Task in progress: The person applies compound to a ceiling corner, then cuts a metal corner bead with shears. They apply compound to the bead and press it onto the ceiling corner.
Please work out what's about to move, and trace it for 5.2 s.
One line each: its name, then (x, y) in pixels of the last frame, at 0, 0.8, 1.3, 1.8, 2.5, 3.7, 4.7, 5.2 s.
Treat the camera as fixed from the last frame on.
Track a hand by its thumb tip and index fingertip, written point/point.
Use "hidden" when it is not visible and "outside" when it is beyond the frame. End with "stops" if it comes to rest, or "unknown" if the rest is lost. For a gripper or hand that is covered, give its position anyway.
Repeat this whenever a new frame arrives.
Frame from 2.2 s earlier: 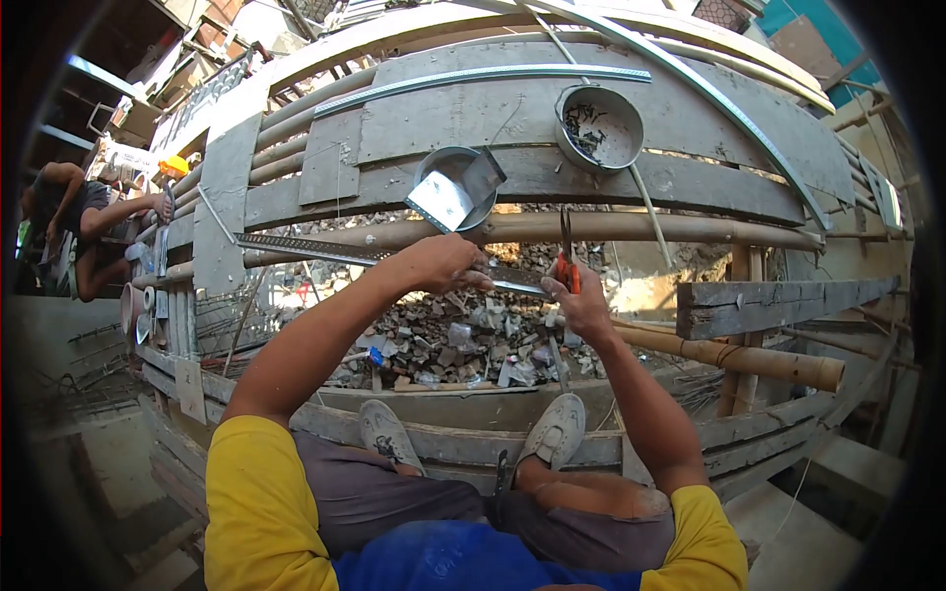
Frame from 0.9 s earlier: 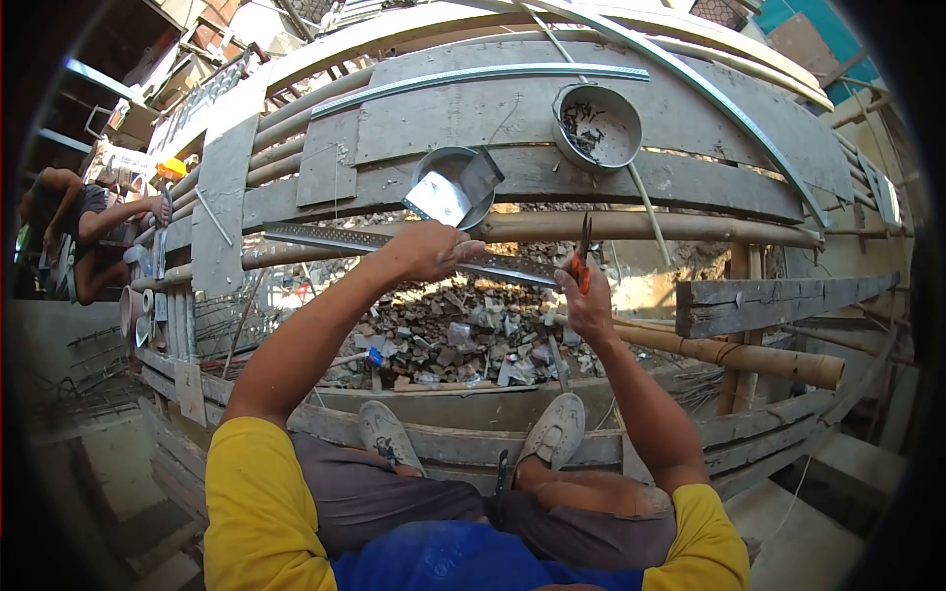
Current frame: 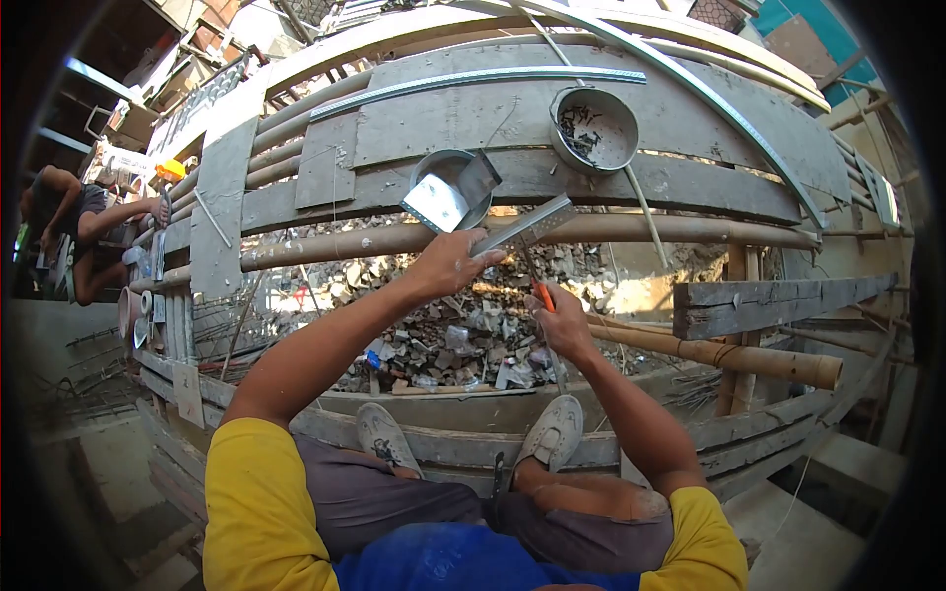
orange-handled metal shears: (538, 285) (532, 295) (540, 291) (546, 290) (616, 244) (536, 285) (535, 296) (536, 299)
long perforated metal corner bead: (510, 232) (508, 239) (491, 213) (498, 222) (392, 272) (513, 247) (513, 259) (520, 258)
left hand: (507, 255)/(484, 257) (500, 256)/(477, 255) (482, 236)/(459, 232) (486, 243)/(464, 236) (501, 274)/(481, 258) (512, 263)/(485, 264) (512, 271)/(485, 265) (510, 268)/(494, 288)
right hand: (528, 300)/(538, 301) (521, 316)/(520, 319) (536, 304)/(545, 301) (532, 313)/(531, 312) (576, 252)/(585, 247) (522, 300)/(535, 298) (521, 309)/(536, 315) (523, 310)/(536, 315)

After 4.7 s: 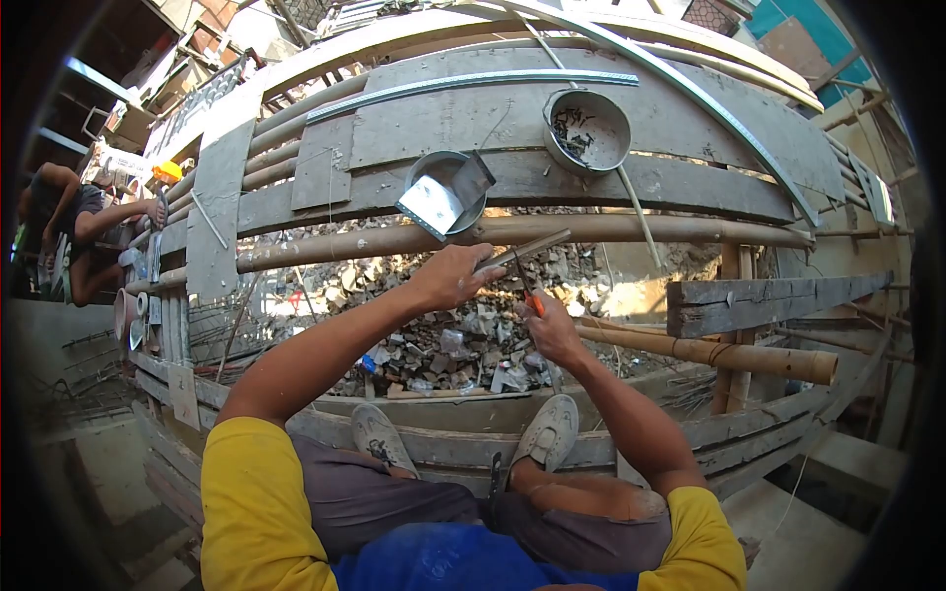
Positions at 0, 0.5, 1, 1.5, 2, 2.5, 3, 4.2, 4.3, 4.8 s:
orange-handled metal shears: (529, 294) (530, 298) (573, 270) (542, 288) (526, 294) (527, 292) (527, 293) (520, 303) stops
long perforated metal corner bead: (507, 257) (514, 256) (506, 252) (506, 225) (496, 246) (497, 247) (497, 251) (500, 251) (499, 254) (389, 363)
left hand: (506, 268)/(479, 264) (504, 265)/(489, 286) (493, 252)/(490, 278) (493, 241)/(473, 255) (502, 254)/(475, 245) (502, 259)/(481, 243) (501, 263)/(481, 245) (495, 244)/(483, 240) (497, 247)/(485, 242) (493, 254)/(482, 251)
right hand: (515, 308)/(530, 313) (517, 309)/(530, 313) (536, 285)/(547, 278) (528, 300)/(542, 297) (511, 308)/(528, 306) (515, 305)/(529, 308) (514, 307)/(528, 309) (509, 314)/(526, 315) stops

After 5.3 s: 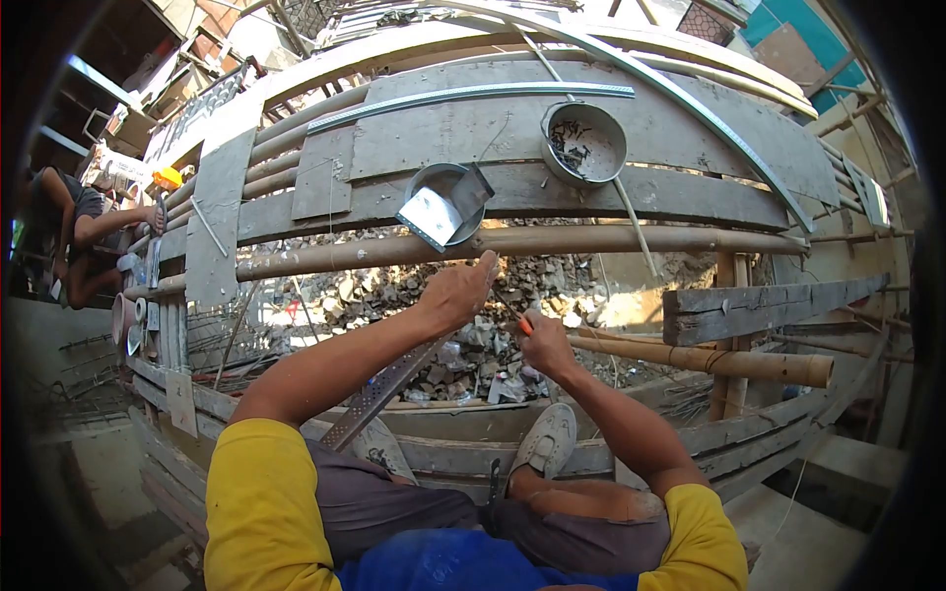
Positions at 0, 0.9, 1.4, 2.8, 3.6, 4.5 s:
orange-handled metal shears: (520, 321) (519, 306) (549, 314) (619, 266) (626, 266) (634, 291)
long perforated metal corner bead: (402, 369) (494, 262) (362, 319) (497, 282) (434, 332) (428, 123)
left hand: (496, 270)/(483, 267) (484, 256)/(472, 254) (406, 188)/(395, 197) (510, 270)/(507, 256) (515, 266)/(514, 253) (564, 267)/(559, 259)
right hand: (512, 327)/(524, 326) (536, 319)/(543, 311) (560, 328)/(574, 315) (569, 281)/(596, 282) (576, 272)/(604, 276) (585, 280)/(606, 291)

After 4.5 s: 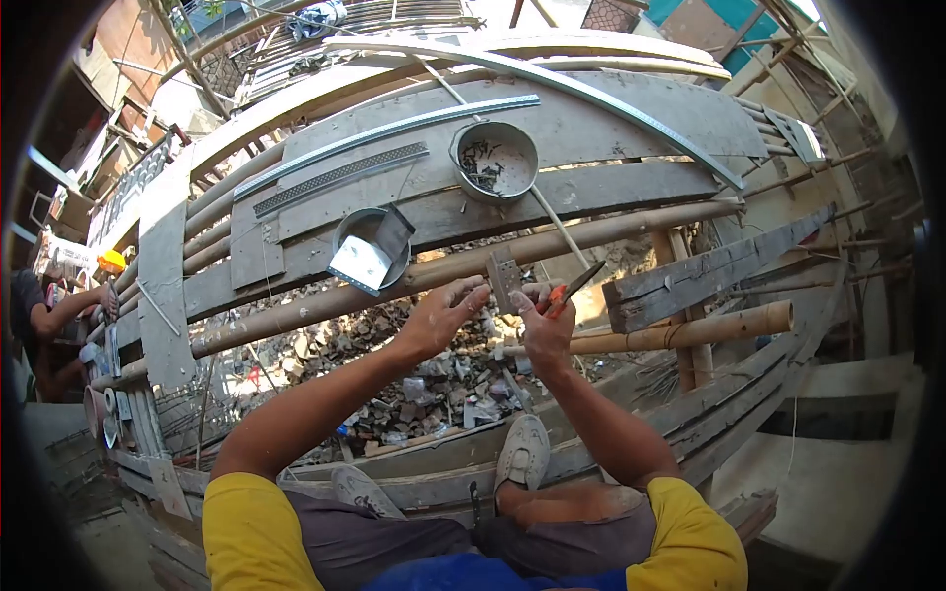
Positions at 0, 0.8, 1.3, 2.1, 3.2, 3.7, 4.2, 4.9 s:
orange-handled metal shears: (563, 294) (512, 299) (518, 290) (502, 314) (486, 327) (487, 326) (505, 298) (507, 295)
short perforated metal corner bead piece: (506, 285) (452, 281) (447, 288) (437, 289) (431, 285) (428, 274) (452, 289) (439, 286)
left hand: (486, 289)/(483, 281) (455, 274)/(452, 263) (459, 290)/(457, 280) (451, 304)/(436, 296) (444, 300)/(429, 266) (439, 289)/(418, 257) (460, 298)/(445, 283) (457, 283)/(454, 283)
right hand: (513, 295)/(535, 301) (488, 313)/(494, 314) (504, 308)/(511, 303) (497, 325)/(512, 316) (475, 344)/(494, 347) (477, 344)/(494, 343) (478, 312)/(483, 320) (490, 306)/(486, 316)

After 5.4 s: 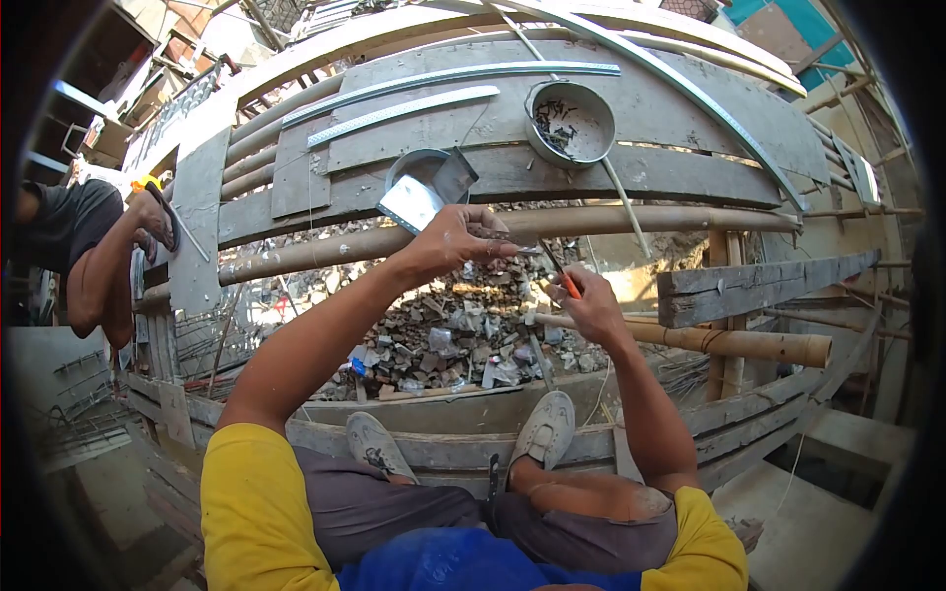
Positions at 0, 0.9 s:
orange-handled metal shears: (565, 279) (545, 291)
right hand: (549, 289)/(564, 287) (531, 304)/(553, 307)

